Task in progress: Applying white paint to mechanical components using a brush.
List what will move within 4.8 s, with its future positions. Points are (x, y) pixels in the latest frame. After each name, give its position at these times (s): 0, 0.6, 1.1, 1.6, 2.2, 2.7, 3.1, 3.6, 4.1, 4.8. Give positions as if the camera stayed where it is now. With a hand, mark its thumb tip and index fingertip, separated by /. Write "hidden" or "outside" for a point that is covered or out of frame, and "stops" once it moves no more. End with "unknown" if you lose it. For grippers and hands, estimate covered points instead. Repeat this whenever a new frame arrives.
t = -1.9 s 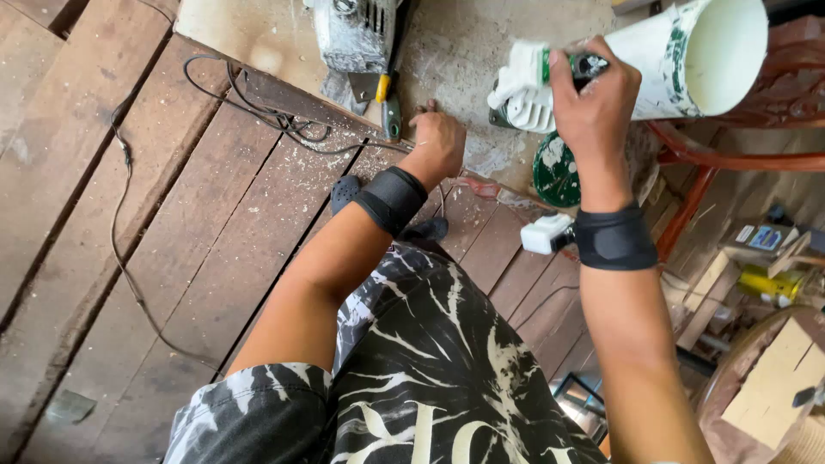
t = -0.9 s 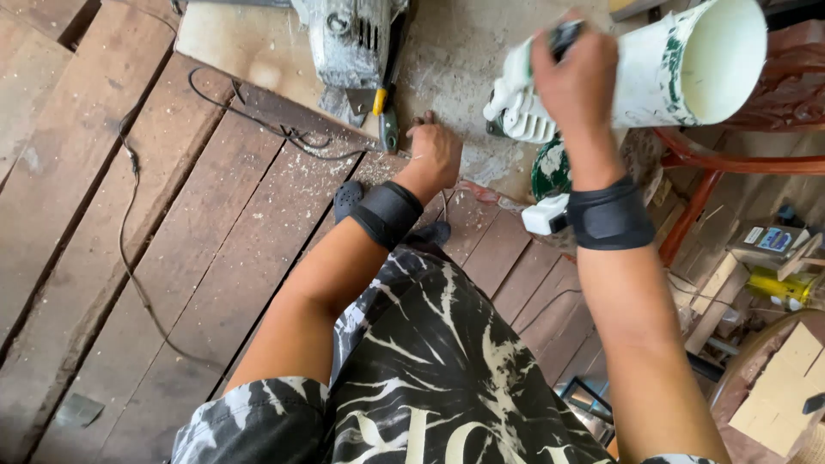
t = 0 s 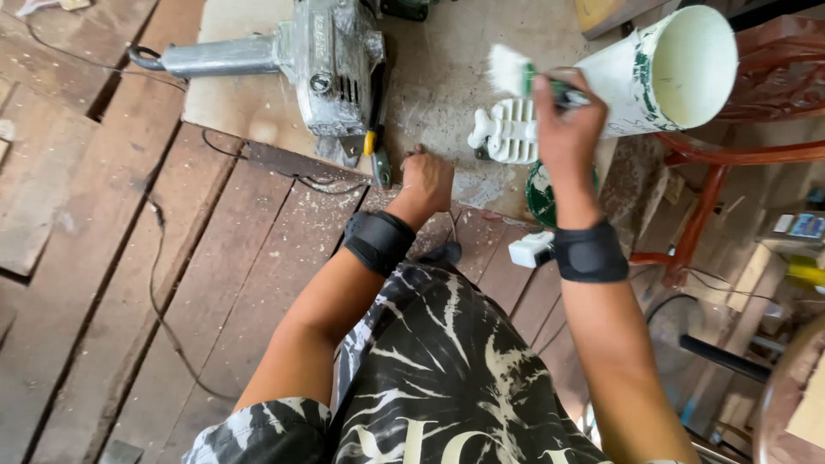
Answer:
green-handled paintbrush: (534, 80) (715, 196) (731, 197) (763, 210) (791, 216) (776, 214) (769, 219) (756, 201) (664, 169) (587, 160)
partly white finned gearbox housing: (508, 131) (508, 131) (508, 131) (508, 131) (503, 117) (506, 133) (505, 106) (499, 104) (512, 121) (512, 121)
left hand: (437, 194)/(436, 177) (437, 191)/(436, 179) (449, 189)/(436, 140) (503, 174)/(468, 142) (509, 144)/(464, 123) (508, 172)/(471, 149) (498, 150)/(470, 145) (488, 148)/(460, 133) (494, 150)/(497, 144) (498, 160)/(494, 157)
right hand: (538, 80)/(539, 84) (747, 213)/(740, 219) (758, 228)/(752, 223) (795, 232)/(773, 225) outside/(803, 233) (813, 228)/(784, 224) (803, 232)/(781, 226) (784, 210)/(761, 210) (680, 176)/(673, 174) (595, 177)/(598, 165)

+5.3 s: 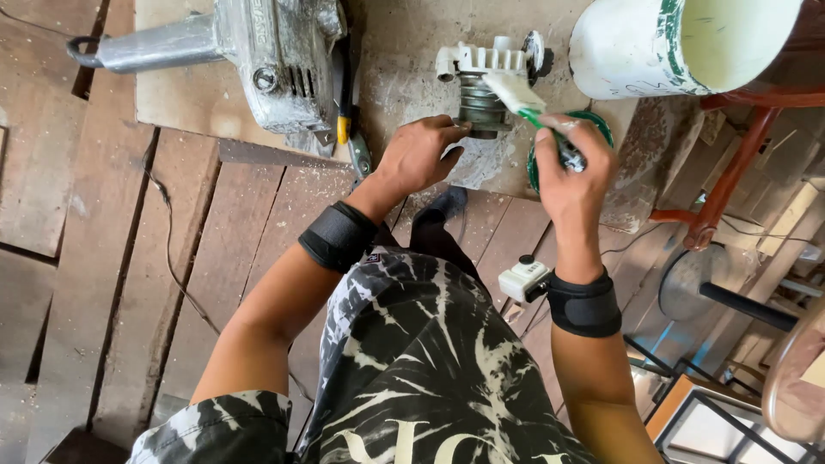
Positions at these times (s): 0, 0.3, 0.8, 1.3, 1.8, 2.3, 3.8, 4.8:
green-handled paintbrush: (531, 115) (519, 112) (516, 117) (541, 108) (521, 114) (497, 118) (450, 72) (446, 82)
left hand: (456, 152)/(470, 127) (455, 156)/(472, 125) (452, 157)/(472, 121) (446, 158)/(467, 117) (447, 161)/(467, 117) (442, 161)/(464, 117) (412, 188)/(422, 157) (399, 160)/(395, 157)
right hand: (546, 133)/(547, 119) (527, 129)/(529, 115) (525, 133)/(528, 120) (543, 123)/(549, 111) (531, 127)/(536, 113) (514, 131)/(518, 118) (466, 67)/(464, 68) (458, 81)/(462, 79)

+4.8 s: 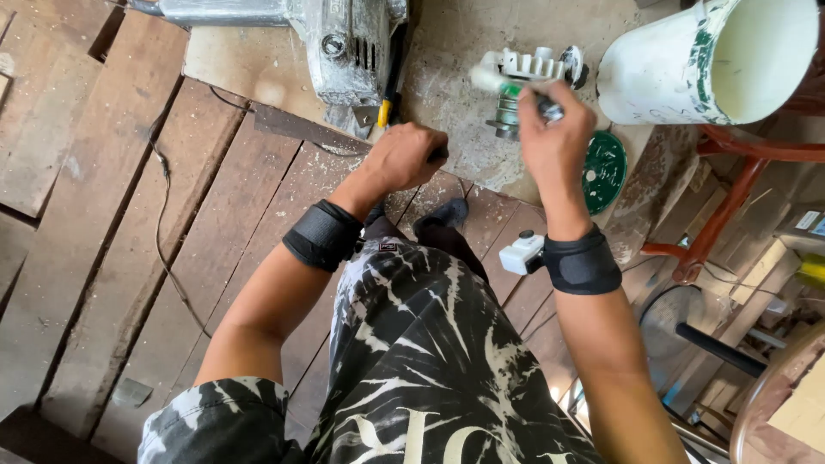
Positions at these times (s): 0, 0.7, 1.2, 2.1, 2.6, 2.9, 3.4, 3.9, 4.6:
green-handled paintbrush: (512, 90) (549, 75) (661, 51) (714, 105) (728, 100) (814, 77) (769, 84) (801, 159) (783, 194)
left hand: (440, 159)/(437, 155) (437, 145)/(447, 133) (444, 154)/(450, 143) (479, 171)/(490, 144) (491, 171)/(492, 148) (484, 172)/(485, 150) (468, 167)/(474, 145) (457, 154)/(463, 133) (502, 153)/(510, 131)
right hand: (525, 91)/(527, 90) (563, 86)/(563, 83) (677, 78)/(675, 69) (744, 81)/(745, 82) (751, 81)/(746, 81) outside (818, 49)/outside outside (783, 216)/(796, 208)

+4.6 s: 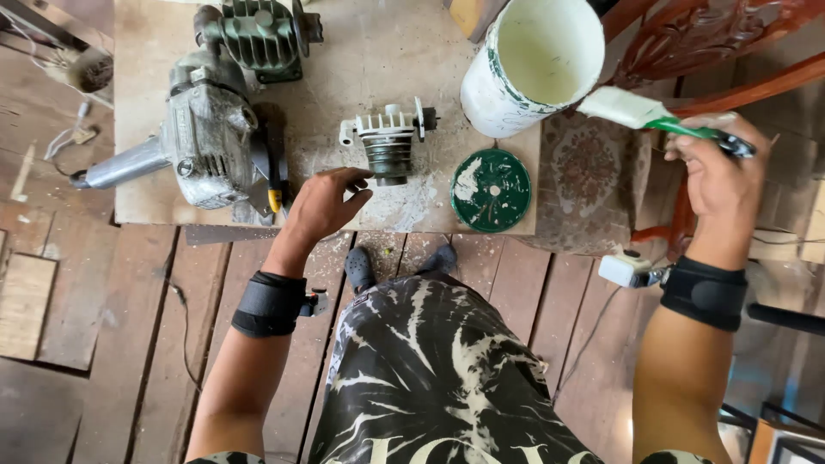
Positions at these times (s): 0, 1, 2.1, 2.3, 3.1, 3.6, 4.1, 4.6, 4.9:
green-handled paintbrush: (666, 124) (552, 145) (410, 141) (418, 141) (360, 160) (343, 159) (364, 163) (347, 170) (351, 170)
left hand: (370, 193)/(372, 172) (342, 160)/(337, 154) (297, 157)/(292, 151) (294, 159)/(292, 153) (290, 162)/(286, 156) (253, 166)/(250, 158) (252, 164)/(250, 156) (257, 168)/(253, 159) (255, 170)/(254, 161)
right hand: (680, 144)/(686, 132) (578, 152)/(570, 150) (417, 144)/(417, 141) (428, 140)/(430, 143) (356, 170)/(358, 165) (338, 168)/(346, 164) (360, 174)/(363, 166) (346, 189)/(346, 179) (351, 193)/(350, 183)

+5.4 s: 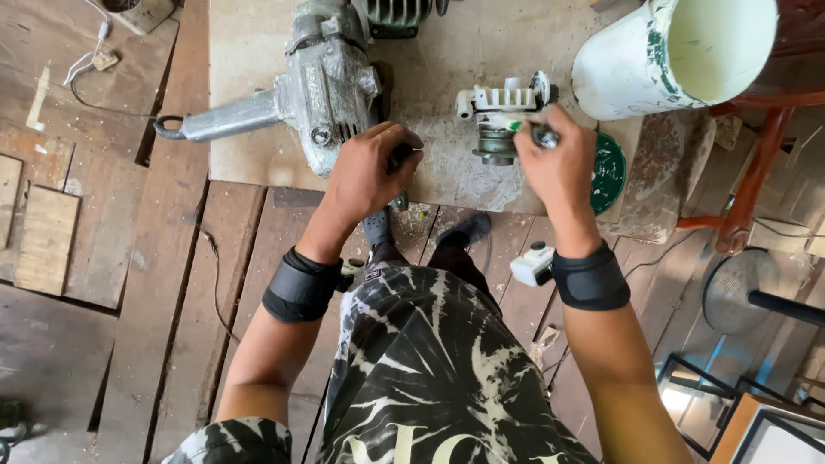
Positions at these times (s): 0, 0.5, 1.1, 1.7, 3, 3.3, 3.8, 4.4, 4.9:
green-handled paintbrush: (516, 126) (478, 134) (491, 112) (495, 115) (601, 130) (586, 132) (560, 134) (571, 141) (569, 140)
left hand: (415, 157)/(414, 147) (411, 162)/(410, 151) (411, 168)/(410, 158) (398, 165)/(401, 152) (419, 154)/(417, 145) (443, 152)/(442, 142) (502, 143)/(500, 134) (513, 135)/(515, 127) (496, 135)/(519, 126)
right hand: (524, 122)/(531, 124) (469, 143)/(479, 132) (497, 106)/(496, 111) (504, 107)/(511, 107) (616, 119)/(611, 127) (605, 129)/(598, 132) (562, 136)/(570, 142) (567, 142)/(577, 145) (570, 139)/(579, 144)

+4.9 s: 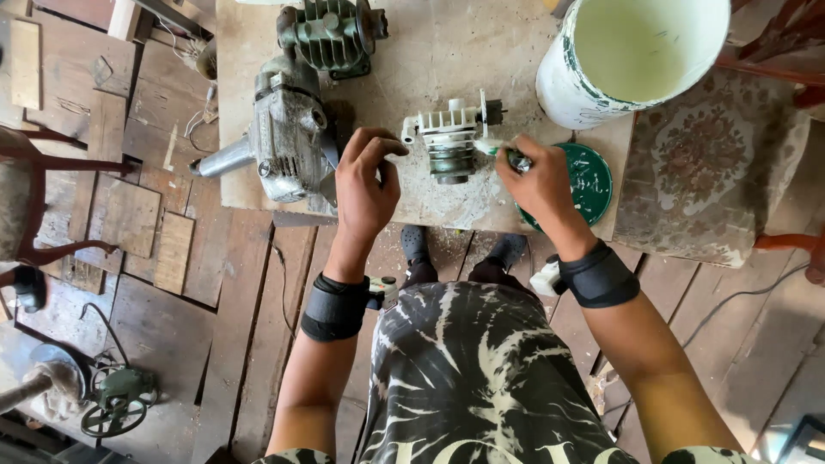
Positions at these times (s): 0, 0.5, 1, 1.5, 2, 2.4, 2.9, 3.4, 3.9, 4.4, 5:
green-handled paintbrush: (501, 152) (451, 165) (467, 154) (469, 161) (508, 145) (474, 150) (428, 170) (377, 171) (420, 156) (405, 166) (388, 169)
left hand: (384, 160)/(400, 150) (359, 181)/(370, 183) (328, 186)/(336, 186) (310, 196)/(315, 195) (314, 197)/(319, 196) (320, 195)/(327, 193) (317, 191)/(325, 189) (291, 196)/(297, 191) (286, 199)/(291, 194) (288, 197)/(292, 193) (308, 170)/(312, 166)
right hand: (501, 151)/(513, 155) (450, 167)/(456, 163) (468, 156)/(473, 152) (481, 161)/(480, 163) (520, 141)/(518, 145) (482, 148)/(486, 154) (426, 174)/(424, 165) (376, 204)/(372, 182) (419, 151)/(426, 148) (402, 169)/(406, 164) (389, 179)/(392, 170)

